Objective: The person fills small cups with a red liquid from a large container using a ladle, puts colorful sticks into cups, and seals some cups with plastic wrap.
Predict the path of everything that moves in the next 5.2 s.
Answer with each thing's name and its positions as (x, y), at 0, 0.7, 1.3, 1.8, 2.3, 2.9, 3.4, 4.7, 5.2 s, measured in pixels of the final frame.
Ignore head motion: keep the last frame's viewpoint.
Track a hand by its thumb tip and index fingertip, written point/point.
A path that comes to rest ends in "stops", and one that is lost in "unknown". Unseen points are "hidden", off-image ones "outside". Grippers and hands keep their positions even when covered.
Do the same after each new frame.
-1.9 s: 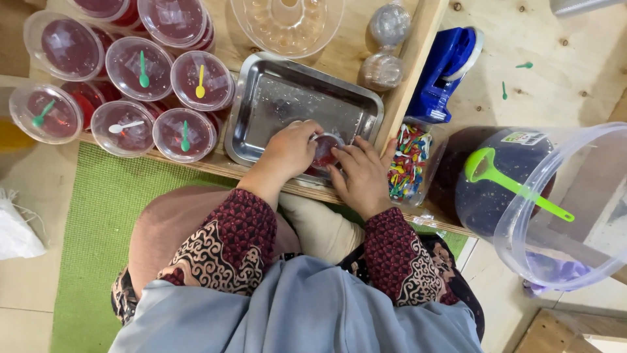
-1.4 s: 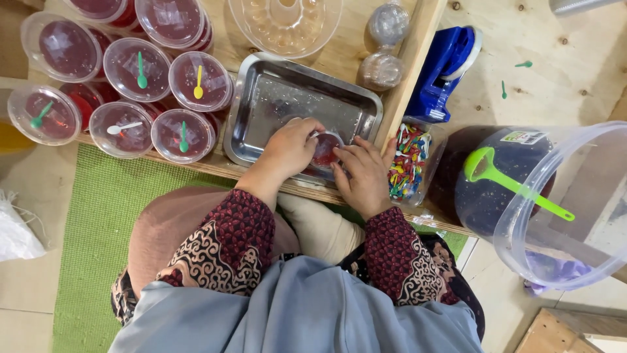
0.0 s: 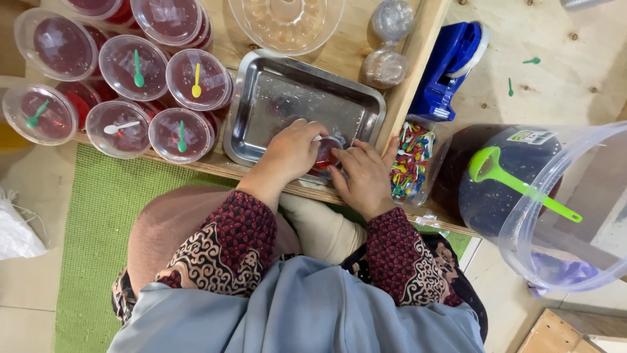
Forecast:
left hand: (317, 142)/(324, 136) (315, 144)/(323, 132) (319, 146)/(324, 133) (322, 145)/(329, 135) (327, 151)/(337, 139) (331, 154)/(335, 139) (325, 148)/(334, 136) (332, 157)/(333, 138) (326, 152)/(333, 137)

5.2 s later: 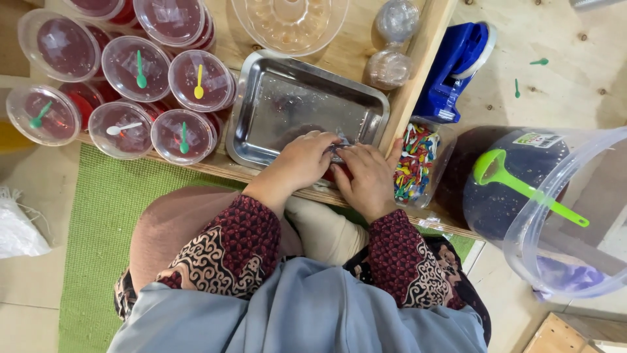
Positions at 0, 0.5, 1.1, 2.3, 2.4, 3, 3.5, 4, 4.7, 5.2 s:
tiny white plastic spoon: hidden hidden hidden hidden hidden hidden hidden hidden (403, 150) (355, 160)
left hand: (330, 153)/(337, 138) (324, 150)/(328, 135) (331, 150)/(331, 142) (327, 160)/(335, 135) (328, 158)/(335, 135) (332, 160)/(339, 142) (334, 159)/(340, 140) (334, 157)/(340, 139) (344, 159)/(349, 141) (346, 161)/(346, 156)
right hand: (335, 165)/(340, 151) (354, 158)/(355, 146) (349, 161)/(347, 157) (348, 164)/(353, 140) (372, 154)/(378, 137) (401, 152)/(406, 142) (410, 152)/(412, 147) (402, 155)/(406, 144) (400, 151)/(404, 153) (353, 162)/(358, 162)

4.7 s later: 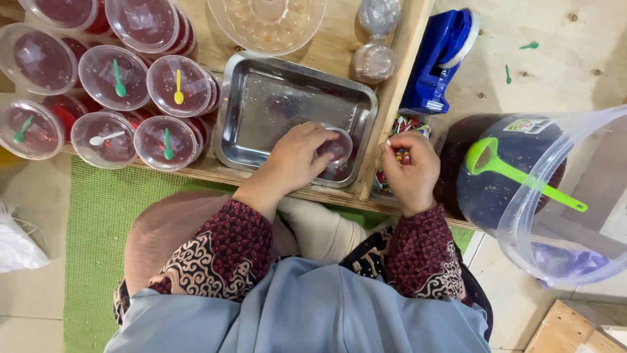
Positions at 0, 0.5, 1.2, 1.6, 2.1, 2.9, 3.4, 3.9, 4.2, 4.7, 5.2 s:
tiny white plastic spoon: (389, 143) (341, 156) (345, 153) (330, 146) (323, 142) (321, 145) (322, 145) (317, 148) stops
left hand: (330, 156)/(335, 138) (333, 158)/(333, 153) (336, 164)/(336, 156) (318, 154)/(323, 148) (315, 152)/(316, 142) (317, 153)/(320, 140) (318, 153)/(320, 138) (316, 153)/(318, 140) (314, 154)/(318, 142) (311, 152)/(313, 140) (309, 148)/(318, 144)
right hand: (386, 145)/(390, 146) (340, 159)/(344, 158) (343, 156)/(346, 151) (346, 148)/(348, 138) (380, 131)/(380, 123) (430, 97)/(433, 95) (442, 100)/(440, 105) (421, 122)/(416, 124) (421, 117)/(416, 121) (406, 138)/(405, 134) (351, 160)/(348, 154)

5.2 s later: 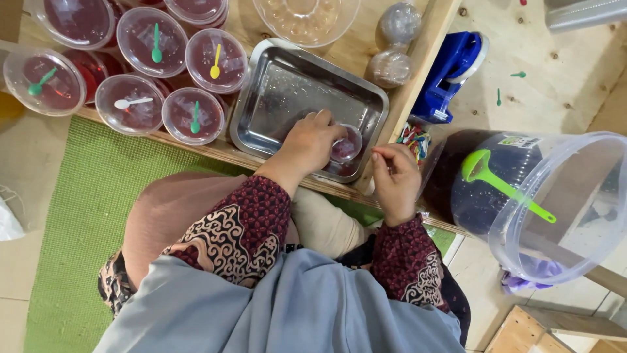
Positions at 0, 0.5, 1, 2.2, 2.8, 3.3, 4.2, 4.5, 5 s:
tiny white plastic spoon: (336, 143) (339, 148) (338, 151) (340, 148) (343, 154) (343, 155) (344, 155) (348, 148) (348, 141)
left hand: (333, 139)/(341, 137) (336, 145)/(344, 138) (336, 140)/(342, 138) (337, 152)/(342, 140) (335, 140)/(339, 132) (337, 157)/(341, 141) (335, 157)/(335, 151) (333, 153)/(331, 150) (339, 141)/(339, 138)
right hand: (374, 155)/(373, 149) (348, 163)/(348, 158) (347, 167)/(346, 162) (346, 165)/(346, 161) (367, 156)/(366, 151) (367, 150)/(366, 145) (364, 150)/(364, 146) (357, 154)/(357, 152) (351, 160)/(353, 158)

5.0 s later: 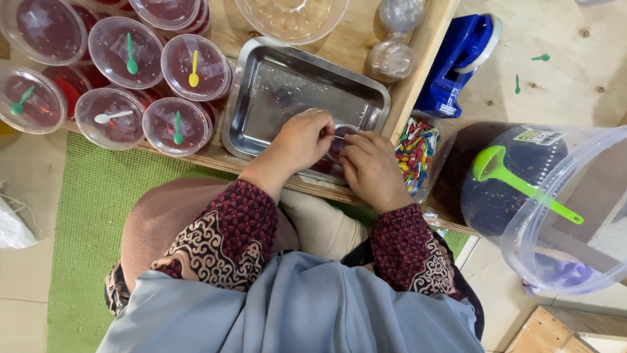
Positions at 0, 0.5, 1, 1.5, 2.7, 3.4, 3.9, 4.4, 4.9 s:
right hand: (342, 158)/(344, 155) (340, 161)/(341, 158) (342, 156)/(342, 153) (349, 149)/(348, 145) (339, 152)/(339, 149) (339, 151)/(339, 148) stops

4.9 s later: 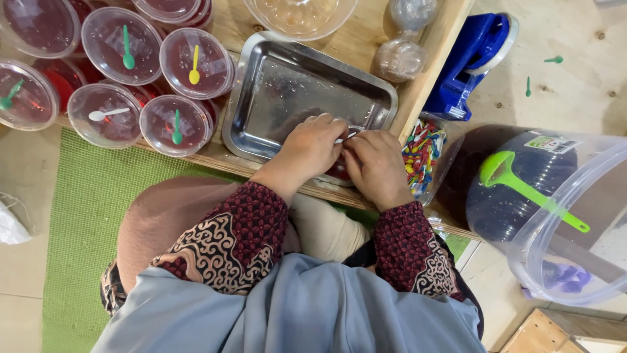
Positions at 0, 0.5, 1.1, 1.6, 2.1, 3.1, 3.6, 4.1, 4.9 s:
small lidded cup of red liquid: (347, 145) (346, 145) (350, 146) (350, 145) (352, 145) (352, 147) (352, 148) (352, 148) (358, 106)
left hand: (339, 145)/(342, 128) (338, 145)/(340, 129) (337, 146)/(340, 130) (337, 145)/(338, 132) (336, 141)/(337, 133) (343, 149)/(345, 142) (342, 141)/(343, 136) (346, 144)/(344, 125) (353, 122)/(342, 119)
right hand: (343, 150)/(345, 144) (344, 152)/(346, 144) (361, 143)/(362, 137) (365, 139)/(367, 137) (380, 132)/(382, 131) (371, 134)/(373, 134) (371, 135)/(372, 134) (374, 134)/(376, 133) (376, 132)/(379, 131)

